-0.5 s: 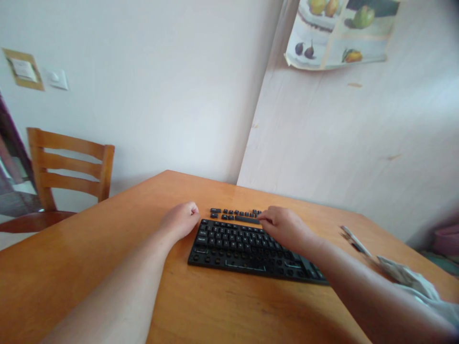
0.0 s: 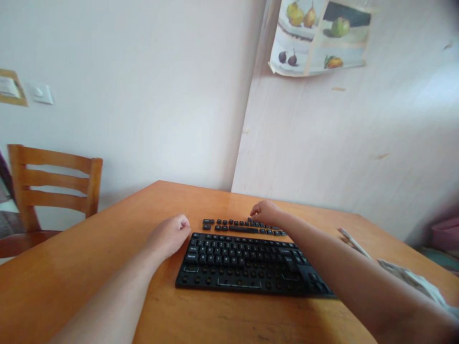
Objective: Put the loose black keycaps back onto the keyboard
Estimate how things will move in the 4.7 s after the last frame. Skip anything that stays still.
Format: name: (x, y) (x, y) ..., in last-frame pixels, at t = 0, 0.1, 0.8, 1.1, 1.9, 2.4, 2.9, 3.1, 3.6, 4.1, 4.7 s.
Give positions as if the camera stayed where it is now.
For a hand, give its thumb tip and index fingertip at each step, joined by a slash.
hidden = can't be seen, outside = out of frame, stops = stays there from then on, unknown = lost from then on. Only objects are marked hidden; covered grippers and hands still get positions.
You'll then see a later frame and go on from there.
small black keycap: (250, 219) (250, 219) (248, 217) (251, 249) (250, 261) (250, 261) hidden hidden hidden hidden hidden
right hand: (254, 219)/(252, 218) (252, 220)/(251, 218) (252, 218)/(251, 219) (255, 251)/(253, 252) (252, 263)/(255, 267) (253, 262)/(258, 270) (256, 261)/(261, 272) (274, 267)/(280, 283) (276, 281)/(275, 291) (275, 285)/(274, 293) (271, 285)/(267, 293)

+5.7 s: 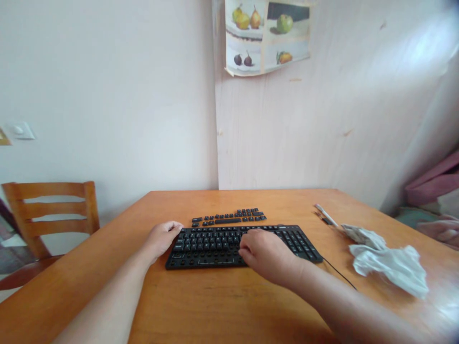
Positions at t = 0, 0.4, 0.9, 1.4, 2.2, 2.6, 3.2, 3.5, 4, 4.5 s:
small black keycap: (239, 211) (239, 211) (239, 211) (239, 211) (237, 211) (238, 210) (237, 209) (237, 229) (240, 244) (240, 245)
right hand: (243, 248)/(246, 253) (252, 208)/(251, 211) (244, 210)/(243, 211) (242, 208)/(241, 209) (238, 211)/(241, 212) (238, 210)/(240, 210) (238, 210)/(240, 211) (237, 231)/(236, 230) (238, 246)/(237, 246) (236, 247)/(238, 248)

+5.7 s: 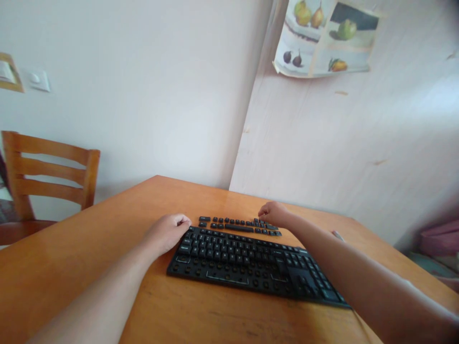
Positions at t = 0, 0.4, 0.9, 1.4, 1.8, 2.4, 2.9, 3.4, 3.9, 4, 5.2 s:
small black keycap: (256, 220) (256, 219) (255, 218) (255, 236) (255, 259) (256, 260) (255, 262) (253, 263) (253, 263) (253, 263) hidden
small black keycap: (261, 222) (261, 222) (261, 222) (261, 222) (261, 222) (261, 222) (261, 222) (261, 222) (261, 220) (261, 220) (262, 262)
right hand: (263, 219)/(260, 220) (259, 221)/(258, 221) (257, 220)/(258, 222) (259, 237)/(258, 238) (258, 263)/(259, 266) (256, 263)/(261, 271) (258, 257)/(264, 267) unknown

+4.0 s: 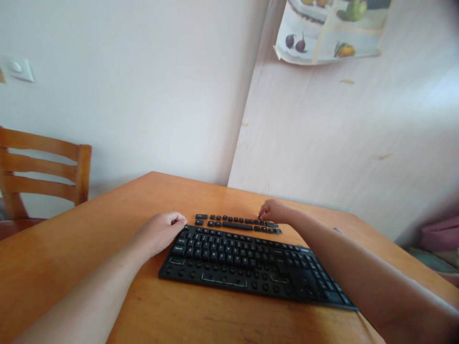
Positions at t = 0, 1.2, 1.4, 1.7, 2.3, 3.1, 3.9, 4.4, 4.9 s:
small black keycap: (260, 218) (261, 264) stops
right hand: (262, 219)/(260, 218) (264, 264)/(265, 270) (264, 264)/(268, 274) (264, 262)/(269, 274) (265, 260)/(266, 269) (265, 264)/(268, 261) (263, 264)/(269, 256) (267, 264)/(266, 269) (264, 268)/(265, 270)

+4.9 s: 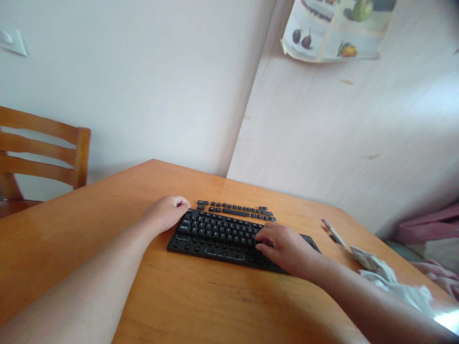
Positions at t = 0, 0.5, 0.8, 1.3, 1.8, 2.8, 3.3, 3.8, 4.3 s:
small black keycap: (261, 207) (261, 207) (261, 207) (261, 207) (261, 207) (259, 206) (259, 206) (260, 210) (263, 244)
right hand: (260, 247)/(260, 249) (260, 247)/(263, 249) (260, 248)/(263, 251) (266, 245)/(263, 255) (271, 207)/(269, 208) (261, 209)/(261, 208) (260, 208)/(260, 206) (263, 212)/(262, 212) (267, 246)/(265, 247)

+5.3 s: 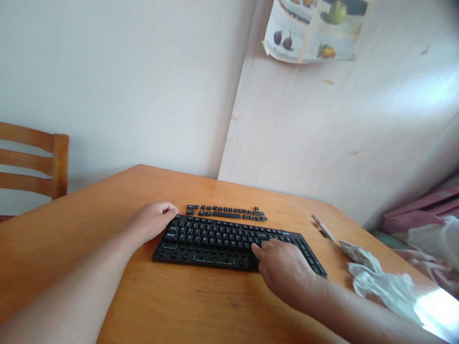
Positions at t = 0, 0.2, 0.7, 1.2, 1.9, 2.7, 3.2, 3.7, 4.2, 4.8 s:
small black keycap: (257, 208) (257, 208) (257, 208) (256, 207) (264, 240) (261, 246) hidden hidden hidden hidden
right hand: (262, 261)/(255, 257) (267, 237)/(259, 238) (263, 206)/(260, 205) (258, 209)/(257, 209) (266, 244)/(265, 246) (265, 249)/(269, 255) (268, 249)/(268, 257) (267, 246)/(272, 259) (300, 223)/(294, 229) (290, 230)/(287, 234)

